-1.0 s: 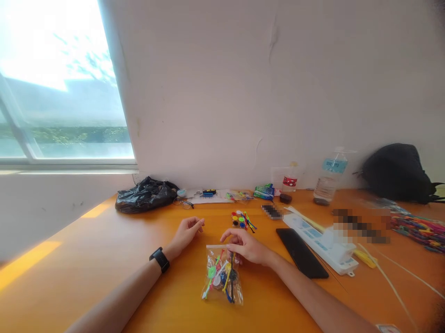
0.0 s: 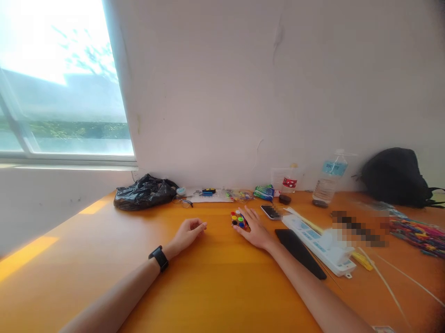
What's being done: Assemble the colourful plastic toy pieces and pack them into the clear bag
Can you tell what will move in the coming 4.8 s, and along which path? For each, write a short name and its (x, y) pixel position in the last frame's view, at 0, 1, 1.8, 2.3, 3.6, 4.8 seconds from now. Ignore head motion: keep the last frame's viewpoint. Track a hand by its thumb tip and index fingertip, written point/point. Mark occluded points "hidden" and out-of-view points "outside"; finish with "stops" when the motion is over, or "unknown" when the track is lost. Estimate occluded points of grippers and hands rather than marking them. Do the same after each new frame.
red round spinner base: (234, 218) hidden hidden hidden hidden (210, 247)
blue round spinner base: (241, 225) (237, 223) (217, 261) (222, 248) (219, 226) (219, 226)
green round spinner base: (241, 221) hidden (215, 250) (214, 245) (211, 227) (211, 227)
yellow round spinner base: (241, 218) hidden (206, 251) (205, 247) (202, 224) (202, 224)
white round spinner base: (238, 212) hidden hidden (219, 234) (216, 222) (216, 222)
black round spinner base: (234, 223) hidden (207, 260) (206, 251) (197, 233) hidden
bunch of colourful plastic arrows: hidden hidden hidden (225, 243) (238, 222) (237, 223)
left hand: (209, 223)/(203, 233) (210, 226)/(203, 236) (209, 226)/(212, 224) (220, 259)/(220, 227) (209, 233)/(206, 219) (222, 248)/(223, 252)
right hand: (236, 227)/(240, 210) (232, 224)/(230, 213) (206, 274)/(205, 235) (220, 254)/(218, 229) (245, 225)/(242, 227) (238, 219)/(239, 222)

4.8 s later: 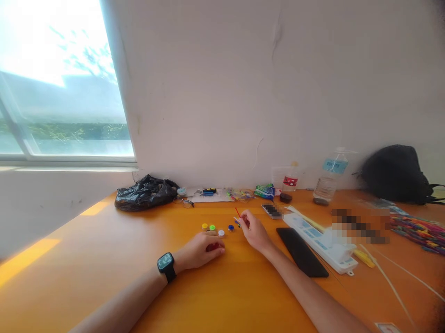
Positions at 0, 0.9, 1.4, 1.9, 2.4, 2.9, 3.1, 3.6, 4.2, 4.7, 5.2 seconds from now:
red round spinner base: (212, 247) (212, 240) (212, 236) (214, 235) (215, 237) (215, 238) (215, 238) (218, 236) (216, 236) stops
red plastic arrow: (238, 215) (227, 222) (220, 233) (218, 236) (218, 238) (217, 239) (217, 239) (220, 236) (218, 241) (218, 235) (218, 233)
bunch of colourful plastic arrows: (239, 222) (249, 227) stops
left hand: (224, 248)/(225, 252) (218, 239)/(214, 248) (218, 238)/(221, 236) (221, 241)/(223, 235) (221, 242)/(224, 239) (221, 242)/(224, 239) (221, 242)/(224, 239) (220, 237)/(222, 237) (220, 236)/(219, 238) (216, 228)/(215, 234) (218, 231)/(217, 236)
right hand: (240, 219)/(241, 221) (233, 228)/(230, 226) (225, 235)/(221, 232) (222, 238)/(221, 240) (223, 240)/(222, 243) (223, 238)/(222, 242) (223, 239)/(222, 242) (225, 235)/(223, 240) (227, 232)/(221, 225) (228, 230)/(230, 248) (222, 238)/(218, 239)

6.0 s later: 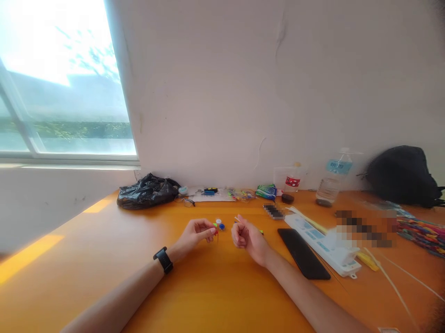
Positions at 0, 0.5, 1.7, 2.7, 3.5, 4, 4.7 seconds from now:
right hand: (238, 216)/(238, 240) (229, 225)/(225, 232) unknown

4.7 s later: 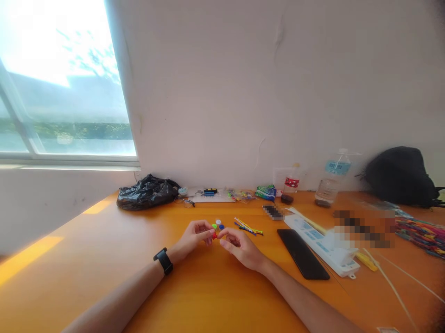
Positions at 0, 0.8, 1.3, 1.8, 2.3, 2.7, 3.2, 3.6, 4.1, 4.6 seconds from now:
right hand: (221, 241)/(219, 241) (224, 235)/(219, 244) (223, 234)/(217, 232) (222, 240)/(218, 251) (220, 242)/(223, 258) (223, 237)/(215, 236) (222, 239)/(214, 238) (222, 239)/(215, 240) (222, 237)/(216, 239) (222, 239)/(217, 246)

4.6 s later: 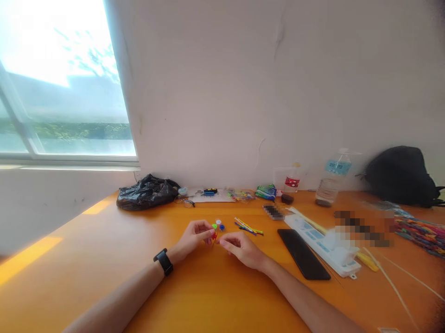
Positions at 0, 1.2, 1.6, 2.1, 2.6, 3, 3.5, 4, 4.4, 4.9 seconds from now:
red round spinner base: (213, 236) (209, 242) (183, 306) (183, 303) (209, 253) (211, 258) (212, 262) stops
red plastic arrow: (215, 238) (214, 241) (181, 306) (183, 298) (210, 252) (212, 255) (212, 260) stops
blue round spinner base: (222, 227) (222, 227) (222, 227) (222, 227) (222, 227) (222, 227) (222, 227) (222, 227) (220, 232) (219, 239)
blue plastic arrow: (243, 228) (243, 228) (243, 228) (243, 228) (243, 228) (243, 228) (240, 222) (238, 217) (231, 222) (228, 223)
left hand: (218, 231)/(215, 236) (217, 231)/(214, 237) (219, 233)/(215, 237) (219, 232)/(214, 236) (221, 241)/(217, 246) (222, 252)/(221, 249) (209, 224)/(208, 224) (209, 235)/(221, 225) (218, 246)/(226, 229) (219, 242)/(224, 239)
right hand: (222, 240)/(217, 246) (224, 233)/(219, 238) (218, 252)/(214, 245) (199, 316)/(187, 302) (218, 250)/(221, 258) (223, 244)/(223, 245) (244, 228)/(239, 228) (243, 220)/(237, 219) (234, 225)/(229, 225) (234, 224)/(232, 226)

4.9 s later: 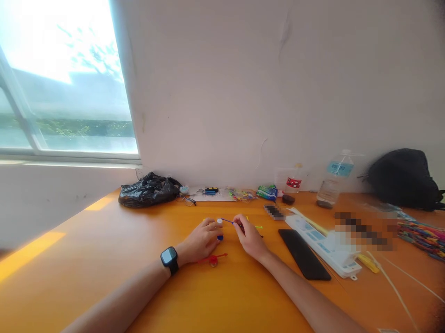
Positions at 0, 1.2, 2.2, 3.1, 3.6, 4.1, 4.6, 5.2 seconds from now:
blue plastic arrow: (230, 222) (221, 234) (219, 235) (219, 237) (221, 233) stops
left hand: (220, 241)/(225, 238) (222, 238)/(222, 235) (220, 232)/(221, 235) (220, 228)/(218, 231) stops
right hand: (236, 223)/(234, 225) (227, 235)/(224, 238) (228, 230)/(222, 226) (234, 222)/(232, 242) (227, 230)/(222, 224) (223, 235)/(219, 229) (231, 225)/(229, 233) (225, 231)/(220, 226)

